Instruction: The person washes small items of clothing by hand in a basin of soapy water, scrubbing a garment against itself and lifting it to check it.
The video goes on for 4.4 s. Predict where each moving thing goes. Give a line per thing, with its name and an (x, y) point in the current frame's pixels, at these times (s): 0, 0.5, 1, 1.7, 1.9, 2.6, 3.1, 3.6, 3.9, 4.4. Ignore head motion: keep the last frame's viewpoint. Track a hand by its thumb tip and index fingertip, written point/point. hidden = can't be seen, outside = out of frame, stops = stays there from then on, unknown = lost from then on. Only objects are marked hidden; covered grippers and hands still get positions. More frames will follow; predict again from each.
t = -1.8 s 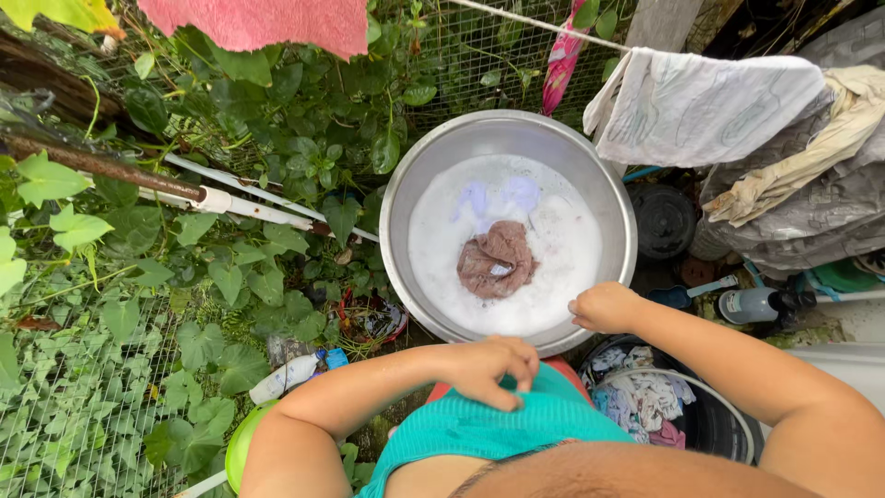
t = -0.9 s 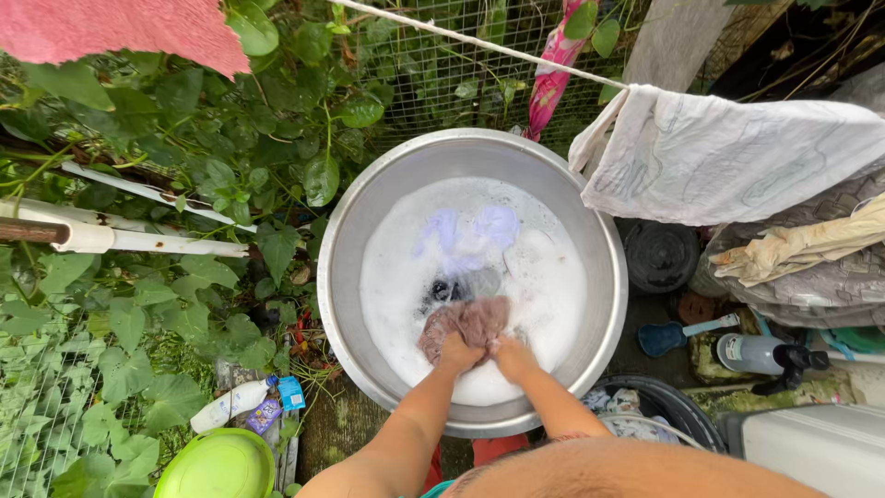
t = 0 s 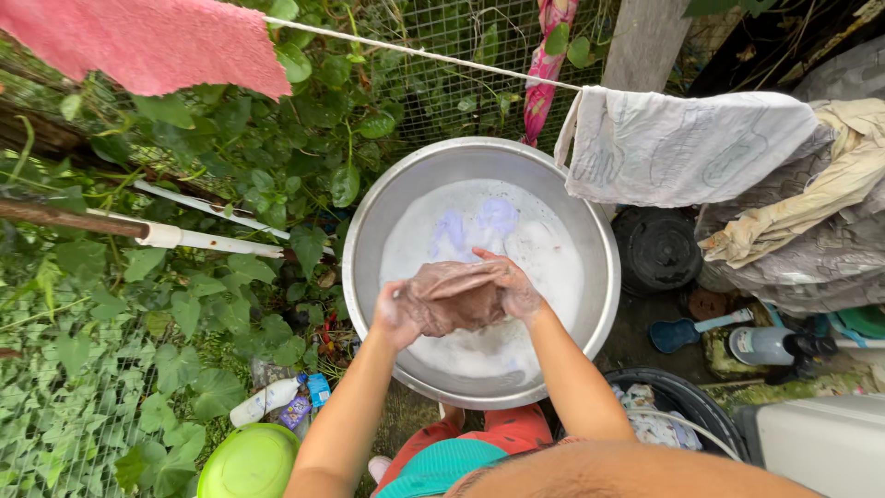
small brown shorts: (454, 297) (458, 283) (461, 307) (483, 284) (481, 280) (479, 271) (474, 271) (473, 226) (466, 204) (438, 231)
left hand: (408, 277)/(443, 270) (453, 253)/(468, 257) (472, 277)/(477, 279) (461, 307)/(463, 302) (471, 314)/(475, 301) (469, 320)/(470, 309) (427, 257)/(428, 255) (353, 194)/(370, 187) (298, 183)/(314, 166) (247, 235)/(251, 206)
right hand: (491, 280)/(471, 262) (478, 233)/(478, 239) (477, 250)/(478, 245) (508, 307)/(513, 295) (484, 322)/(490, 309) (487, 327)/(490, 323) (537, 285)/(537, 270) (589, 223)/(587, 193) (634, 195)/(657, 177) (612, 216)/(622, 179)

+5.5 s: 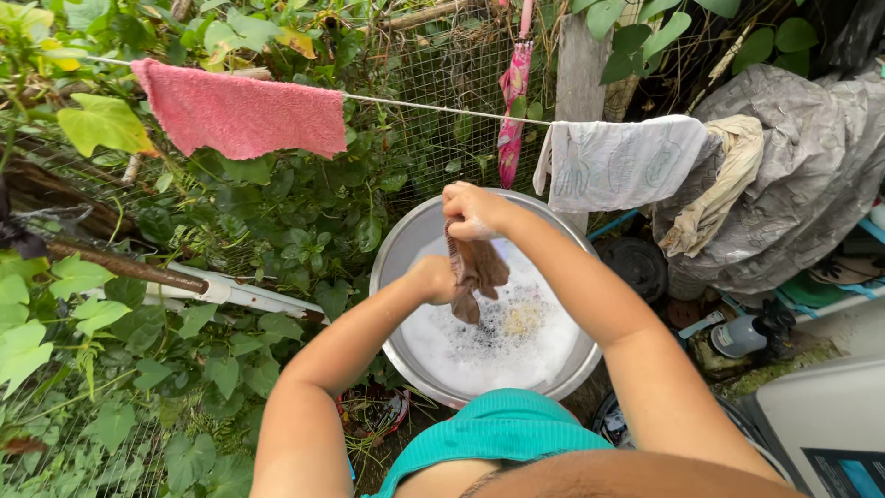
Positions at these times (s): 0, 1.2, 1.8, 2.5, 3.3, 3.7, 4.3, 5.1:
small brown shorts: (474, 268) (473, 298) (479, 286) (475, 289) (467, 271) (470, 274) (470, 292) (471, 279)
left hand: (464, 286)/(457, 286) (462, 279)/(472, 276) (462, 249)/(473, 254) (468, 255)/(465, 258) (439, 241)/(463, 245) (434, 244)/(459, 246) (455, 247)/(464, 246) (457, 236)/(466, 238)
right hand: (455, 231)/(464, 222) (488, 268)/(483, 276) (448, 252)/(463, 262) (455, 229)/(468, 246) (467, 251)/(495, 252) (474, 256)/(479, 252) (444, 261)/(449, 264) (441, 222)/(459, 239)

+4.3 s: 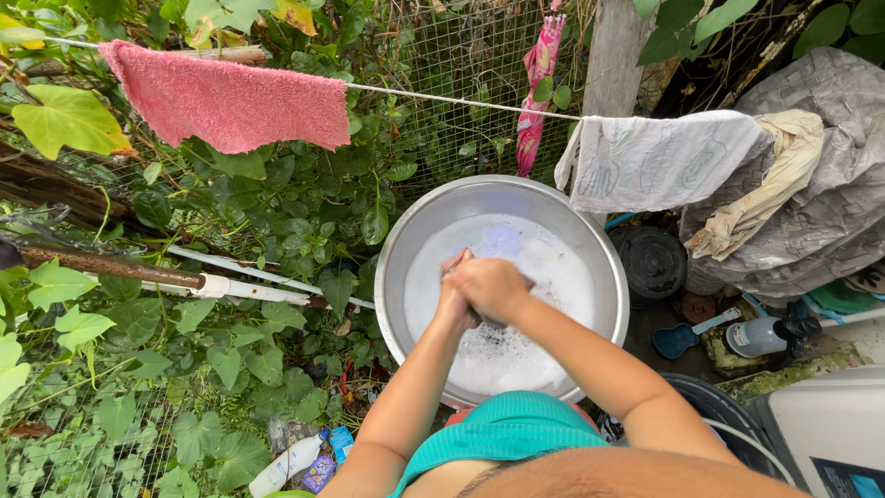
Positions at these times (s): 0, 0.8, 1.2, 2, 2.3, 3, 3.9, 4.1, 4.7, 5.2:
small brown shorts: (484, 310) (485, 297) (481, 306) (476, 287) (477, 289) (458, 281) (478, 278) (489, 278) (489, 277) (494, 290)
left hand: (469, 257)/(478, 254) (472, 246)/(481, 248) (458, 245)/(470, 256) (433, 247)/(468, 249) (433, 246)/(464, 247) (421, 263)/(456, 254) (444, 261)/(475, 255) (455, 251)/(486, 246) (468, 258)/(478, 268) (485, 252)/(498, 275)
right hand: (456, 280)/(462, 281) (454, 233)/(473, 251) (441, 256)/(457, 264) (482, 233)/(508, 255) (478, 279)/(512, 260) (492, 314)/(490, 325) (501, 229)/(476, 231) (511, 232)/(484, 245) (498, 235)/(493, 250) (494, 240)/(502, 257)

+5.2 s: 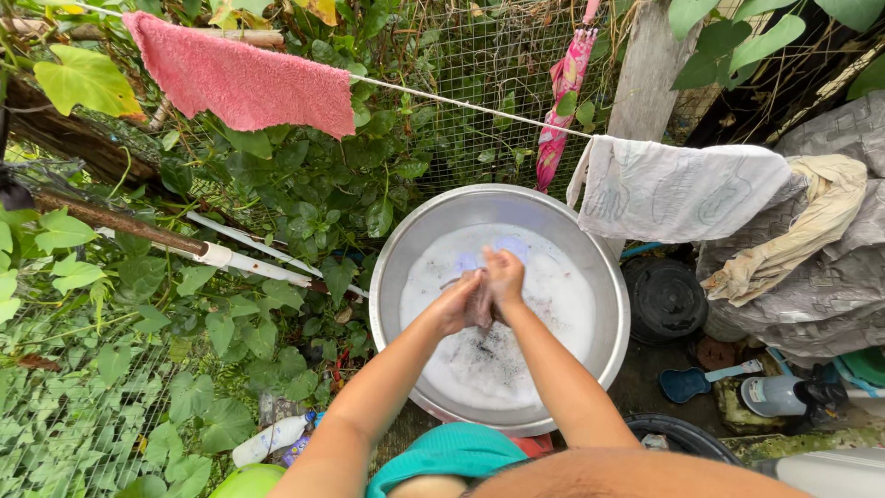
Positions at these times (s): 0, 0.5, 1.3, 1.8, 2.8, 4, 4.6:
small brown shorts: (478, 302) (462, 341) (486, 281) (490, 296) (490, 299) (465, 336) (463, 317)
left hand: (473, 262)/(483, 287) (433, 299)/(473, 306) (459, 266)/(482, 262) (459, 263)/(476, 266) (443, 262)/(487, 282) (436, 309)/(458, 316) (473, 297)/(480, 300)
right hand: (488, 252)/(494, 270) (526, 293)/(524, 292) (507, 307)/(509, 255) (457, 279)/(474, 255) (533, 274)/(533, 273) (492, 329)/(487, 306) (475, 280)/(474, 301)

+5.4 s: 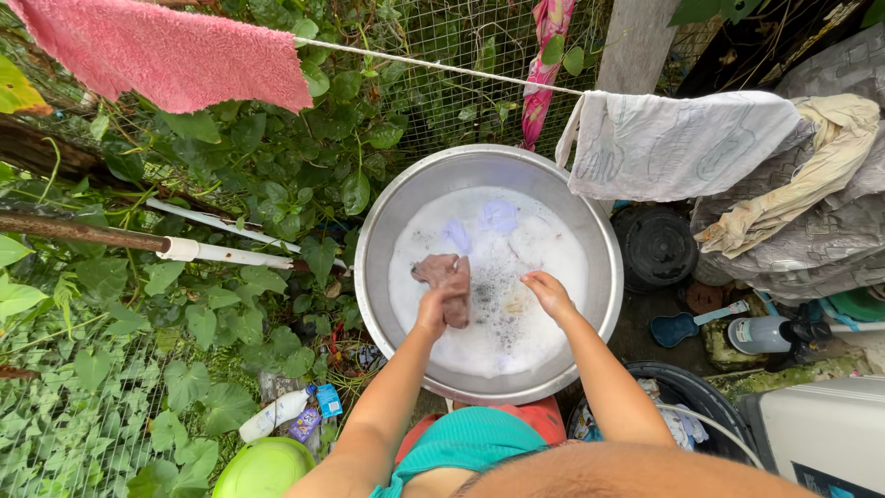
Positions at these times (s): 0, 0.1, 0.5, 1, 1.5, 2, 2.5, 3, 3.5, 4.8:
small brown shorts: (445, 284) (444, 280) (474, 290) (481, 293) (480, 277) (485, 276) (499, 294) (471, 314) (463, 288) (486, 280)
left hand: (454, 284)/(459, 276) (443, 279)/(456, 274) (474, 278)/(485, 276) (443, 263)/(466, 254) (482, 253)/(490, 258) (468, 258)/(502, 264) (437, 272)/(469, 275) (466, 317)/(468, 323) (424, 269)/(443, 266) (493, 263)/(489, 260)
right hand: (520, 275)/(520, 277) (520, 275)/(520, 277) (489, 296)/(488, 293) (517, 268)/(515, 269) (499, 220)/(496, 249) (523, 256)/(510, 260) (553, 263)/(552, 268) (524, 329)/(530, 296) (488, 279)/(478, 257) (513, 275)/(515, 263)

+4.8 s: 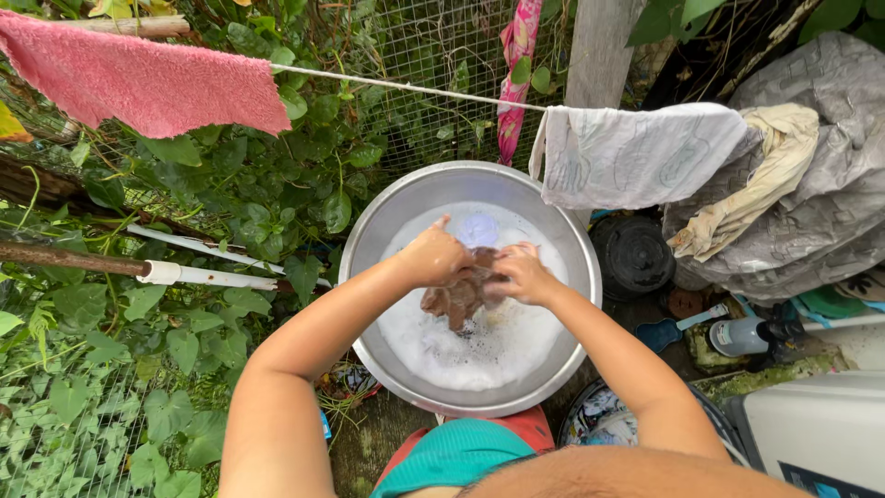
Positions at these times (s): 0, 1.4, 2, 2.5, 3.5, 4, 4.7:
small brown shorts: (462, 290) (471, 286) (466, 257) (457, 226) (432, 235) (463, 233) (452, 270)
left hand: (467, 274)/(463, 271) (453, 318)/(456, 316) (401, 249)/(402, 241) (357, 179)/(353, 165) (450, 257)/(382, 186) (460, 265)/(432, 233) (467, 253)/(457, 226)
right hand: (488, 285)/(490, 273) (494, 329)/(491, 318) (538, 258)/(528, 237) (588, 178)/(585, 161) (439, 208)/(452, 176) (499, 236)/(513, 217) (423, 279)/(437, 244)

